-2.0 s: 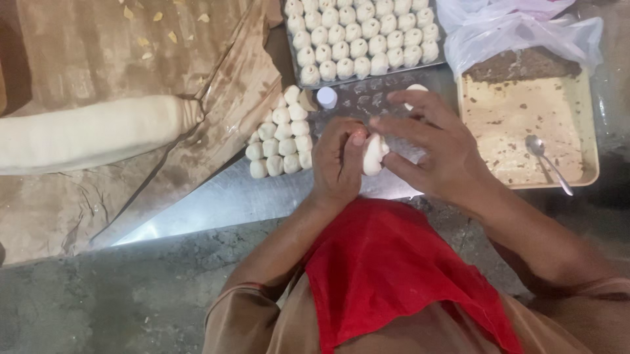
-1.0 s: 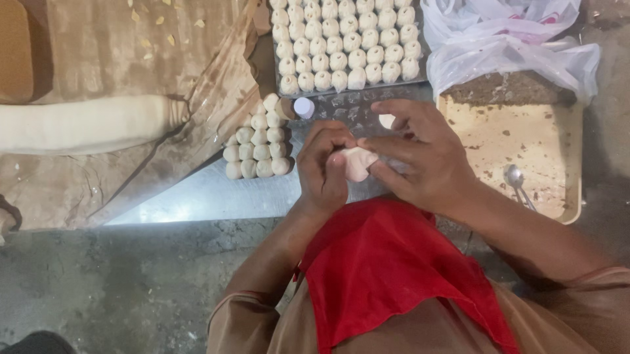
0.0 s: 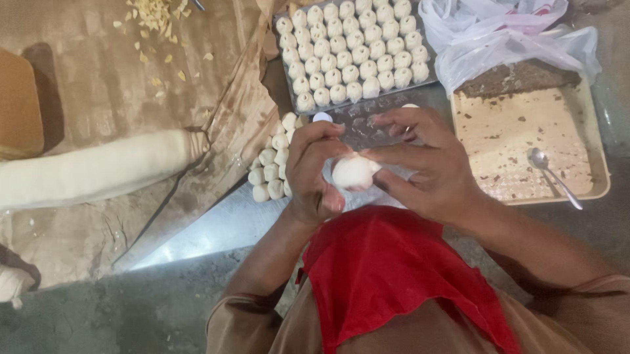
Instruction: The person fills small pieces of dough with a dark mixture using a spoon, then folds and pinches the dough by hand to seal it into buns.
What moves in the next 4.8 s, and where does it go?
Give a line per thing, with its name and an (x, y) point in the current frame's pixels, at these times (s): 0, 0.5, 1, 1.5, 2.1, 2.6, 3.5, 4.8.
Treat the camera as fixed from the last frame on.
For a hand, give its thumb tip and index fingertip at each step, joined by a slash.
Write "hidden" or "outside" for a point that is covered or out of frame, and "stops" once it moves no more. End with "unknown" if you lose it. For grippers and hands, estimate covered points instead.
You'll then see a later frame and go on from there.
pleated dough bun: (354, 173) (355, 184) (382, 174) (383, 187) (360, 175) (323, 190) (377, 183) (319, 180)
left hand: (334, 205)/(341, 153) (370, 204)/(349, 166) (387, 208)/(366, 158) (399, 191)/(377, 169) (348, 227)/(341, 155) (335, 213)/(316, 174) (401, 217)/(355, 167) (315, 171)/(316, 172)
right hand: (378, 174)/(368, 155) (385, 195)/(381, 182) (402, 175)/(390, 162) (409, 188)/(402, 166) (386, 173)/(377, 159) (348, 193)/(341, 177) (392, 182)/(386, 163) (339, 176)/(324, 165)

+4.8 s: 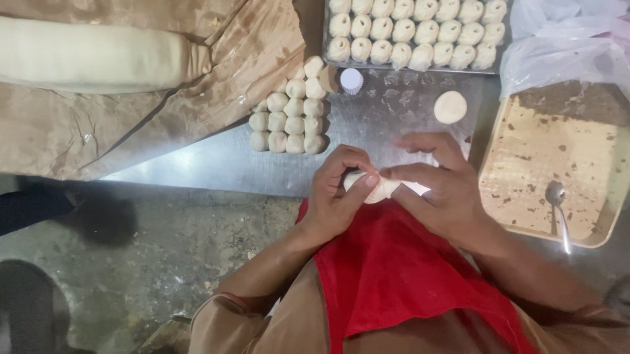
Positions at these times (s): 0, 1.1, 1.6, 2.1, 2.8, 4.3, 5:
pleated dough bun: (372, 186) (412, 174) (393, 144) (376, 139) (380, 127) (376, 116) (397, 133)
small pale blue fluted mold: (351, 80) hidden (376, 138) (377, 141) (369, 130) (339, 80) (339, 80)
left hand: (375, 177)/(370, 170) (357, 107)/(365, 96) (367, 115)/(387, 123) (368, 117)/(388, 123) (362, 98)/(379, 113) (371, 100)/(373, 98) (384, 120)/(391, 108)
right hand: (397, 187)/(388, 172) (423, 181)/(420, 175) (412, 160)/(414, 141) (388, 146)/(383, 131) (393, 135)/(392, 123) (384, 126)/(390, 117) (405, 143)/(411, 113)

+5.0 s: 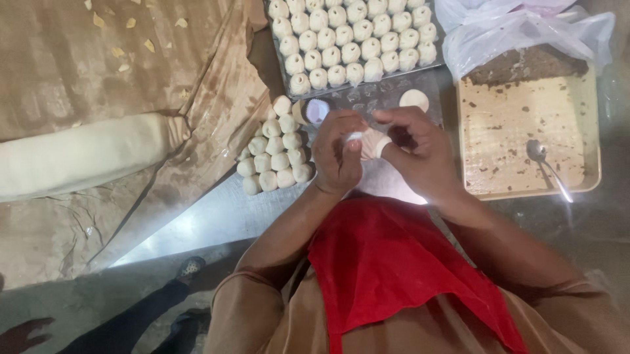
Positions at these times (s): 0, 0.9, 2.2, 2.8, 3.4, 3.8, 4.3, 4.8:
pleated dough bun: (372, 144) (423, 153) (403, 83) outside outside hidden hidden hidden
white plastic bag with pink logo: (502, 8) (502, 8) (502, 8) (502, 8) (498, 4) (479, 4) (473, 10) outside
left hand: (357, 136)/(360, 124) (401, 132)/(413, 142) (367, 112)/(371, 111) (334, 149)/(336, 146) (334, 147)/(333, 144) (351, 158)/(345, 153) (345, 165)/(338, 162) (350, 163)/(343, 160)
right hand: (384, 148)/(380, 121) (436, 156)/(427, 144) (400, 104)/(400, 76) outside outside (443, 43)/(443, 20) (472, 29)/(469, 15) outside

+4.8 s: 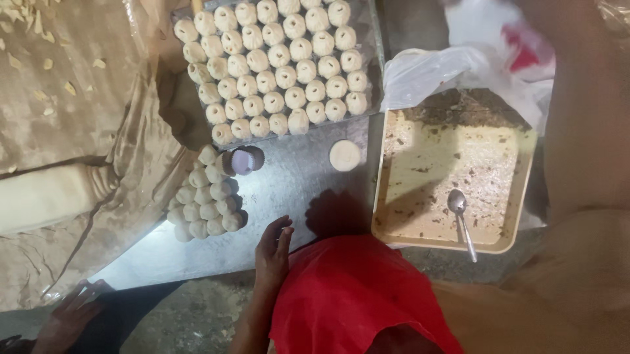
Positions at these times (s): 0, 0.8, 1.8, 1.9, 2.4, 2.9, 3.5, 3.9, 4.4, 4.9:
round dough wrapper: (345, 155) (345, 155) (345, 155) (345, 155) (345, 155) (351, 161) (304, 236) (269, 237) (255, 239) (302, 222)
metal spoon: (462, 221) (462, 221) (462, 221) (462, 221) (462, 221) (485, 230) (463, 148) (454, 139) (446, 145) (448, 160)
white plastic bag with pink logo: (502, 34) (487, 48) stops
left hand: (288, 228)/(287, 218) (283, 230)/(282, 221) (278, 253)/(274, 242) (265, 248)/(259, 240) (336, 154)/(336, 138) (347, 159)/(353, 142) (297, 240)/(302, 226) (266, 237)/(271, 228) (252, 238)/(256, 225) (302, 219)/(305, 207)
right hand: (486, 41)/(498, 22) (426, 59)/(426, 36) (390, 184)/(392, 159) (380, 226)/(380, 204) (388, 291)/(398, 278) (488, 261)/(490, 252) (468, 185)/(470, 159) (454, 172)/(458, 148) (453, 164)/(448, 150) (461, 175)/(455, 163)

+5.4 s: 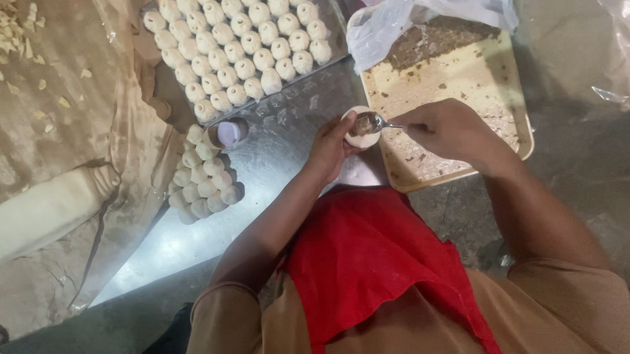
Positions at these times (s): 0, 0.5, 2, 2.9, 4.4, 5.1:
round dough wrapper: (361, 127) (349, 138) (252, 191) (240, 183) (246, 163) (259, 173)
metal spoon: (386, 125) (443, 119) (305, 201) stops
left hand: (351, 115)/(359, 117) (354, 143)/(351, 129) (212, 208)/(219, 185) (200, 208)/(185, 191) (204, 185)/(165, 156) (210, 188)/(188, 158)
right hand: (406, 131)/(393, 123) (467, 142)/(454, 129) (237, 213)/(223, 194) (217, 206)/(189, 188) (224, 183)/(209, 172) (236, 189)/(228, 179)

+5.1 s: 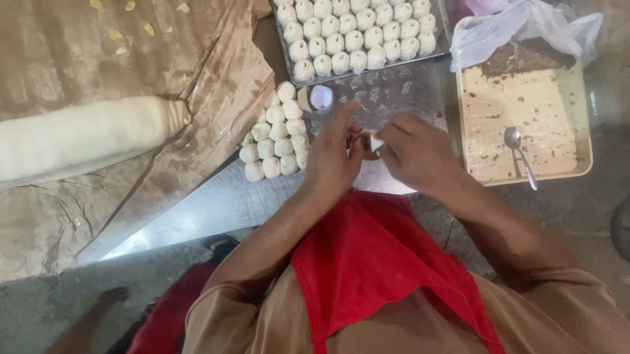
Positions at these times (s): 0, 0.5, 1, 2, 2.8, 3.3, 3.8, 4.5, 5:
round dough wrapper: (373, 142) (354, 139) (359, 151) (360, 155) (353, 178) (355, 184) (352, 196) (351, 205) (362, 208)
left hand: (361, 138)/(357, 99) (338, 133)/(340, 121) (342, 130)/(348, 130) (351, 172)/(347, 133) (356, 174)/(348, 155) (373, 204)/(353, 168) (365, 190)/(346, 180) (371, 214)/(350, 187) (369, 272)/(356, 183)
right hand: (383, 146)/(379, 133) (365, 140)/(367, 127) (371, 155)/(368, 128) (380, 159)/(375, 139) (370, 176)/(364, 154) (382, 191)/(375, 180) (368, 197)/(371, 187) (371, 212)/(376, 198) (378, 208)/(377, 194)

